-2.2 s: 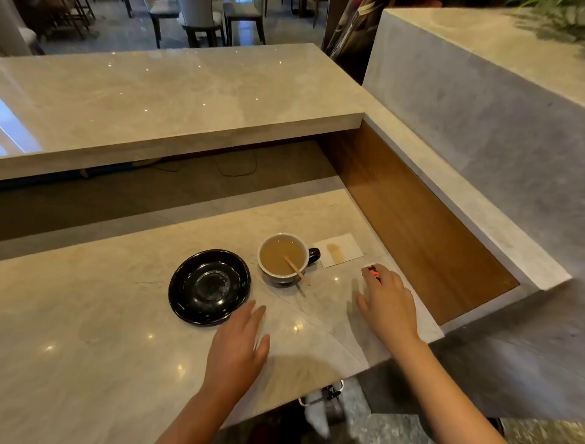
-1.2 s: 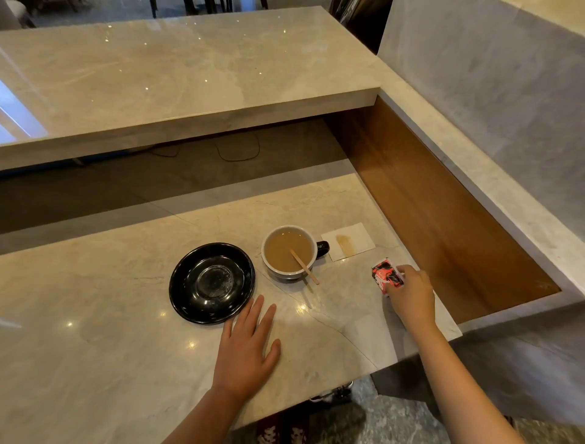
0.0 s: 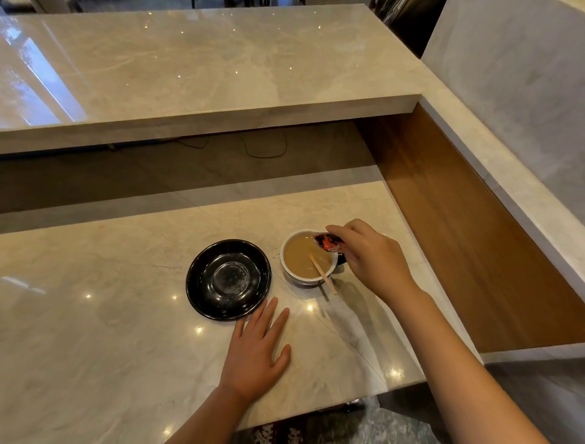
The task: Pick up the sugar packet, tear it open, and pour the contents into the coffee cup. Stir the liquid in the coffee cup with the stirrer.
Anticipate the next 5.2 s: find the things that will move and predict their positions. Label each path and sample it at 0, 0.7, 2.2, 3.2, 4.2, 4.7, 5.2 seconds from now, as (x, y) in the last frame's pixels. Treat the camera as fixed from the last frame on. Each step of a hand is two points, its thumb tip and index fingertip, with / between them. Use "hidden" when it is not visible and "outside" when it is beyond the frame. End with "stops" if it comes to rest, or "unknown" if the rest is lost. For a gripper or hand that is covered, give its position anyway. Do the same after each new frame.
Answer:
red and black sugar packet: (330, 243) (340, 246) (404, 292) stops
wooden stirrer: (323, 274) (323, 274) (323, 274) (329, 242) (334, 247) (326, 260) (327, 245)
right hand: (345, 250)/(331, 227) (357, 251)/(351, 247) (388, 304)/(393, 288) (346, 238)/(339, 239) (353, 241)/(345, 243) (348, 250)/(338, 254) (345, 242)/(337, 242)

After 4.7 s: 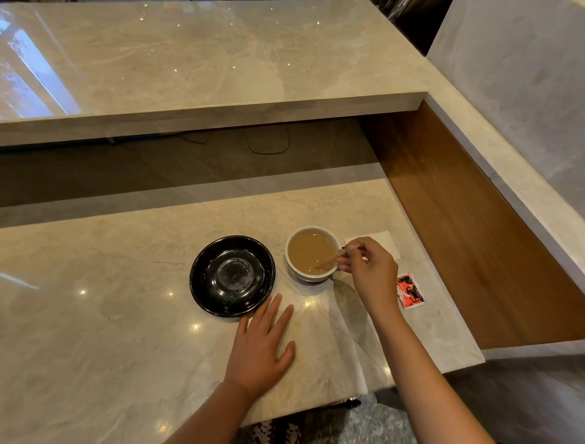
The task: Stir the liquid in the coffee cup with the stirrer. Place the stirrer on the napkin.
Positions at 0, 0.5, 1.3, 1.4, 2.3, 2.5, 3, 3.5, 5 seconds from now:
wooden stirrer: (331, 257) (332, 242) (323, 247) (325, 241) (326, 258) (322, 243) (345, 252) (367, 267) (388, 268)
right hand: (354, 247)/(344, 251) (351, 239)/(343, 240) (350, 243)/(341, 244) (350, 239)/(340, 239) (345, 243)/(337, 248) (346, 239)/(336, 240) (360, 247)/(351, 250) (382, 255)/(371, 257) (378, 304)/(373, 292)

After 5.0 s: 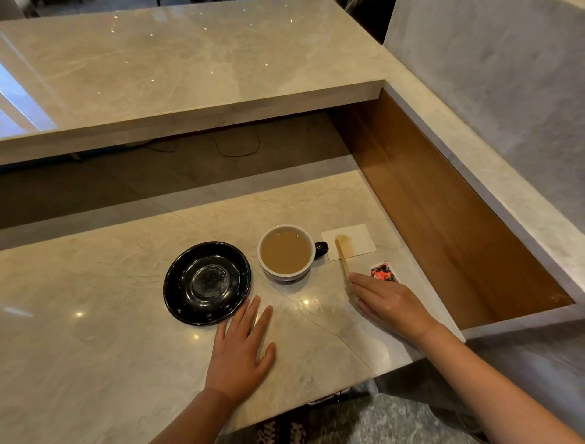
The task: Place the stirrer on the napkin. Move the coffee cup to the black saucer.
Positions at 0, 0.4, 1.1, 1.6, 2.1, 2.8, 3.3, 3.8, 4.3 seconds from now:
black coffee cup with white rim: (286, 253) (286, 253) (286, 253) (281, 255) (271, 257) (189, 271) (192, 274) (193, 277) (191, 280)
left hand: (273, 342)/(268, 306) (273, 341)/(269, 305) (273, 342)/(269, 306) (273, 341)/(268, 307) (266, 349)/(261, 312) (255, 363)/(252, 323) stops
right hand: (355, 296)/(350, 285) (353, 310)/(351, 295) (275, 283)/(268, 226) (283, 284)/(264, 229) (268, 285)/(257, 228) (191, 301)/(170, 243) (195, 302)/(174, 248) (200, 304)/(173, 253) (196, 305)/(178, 246)

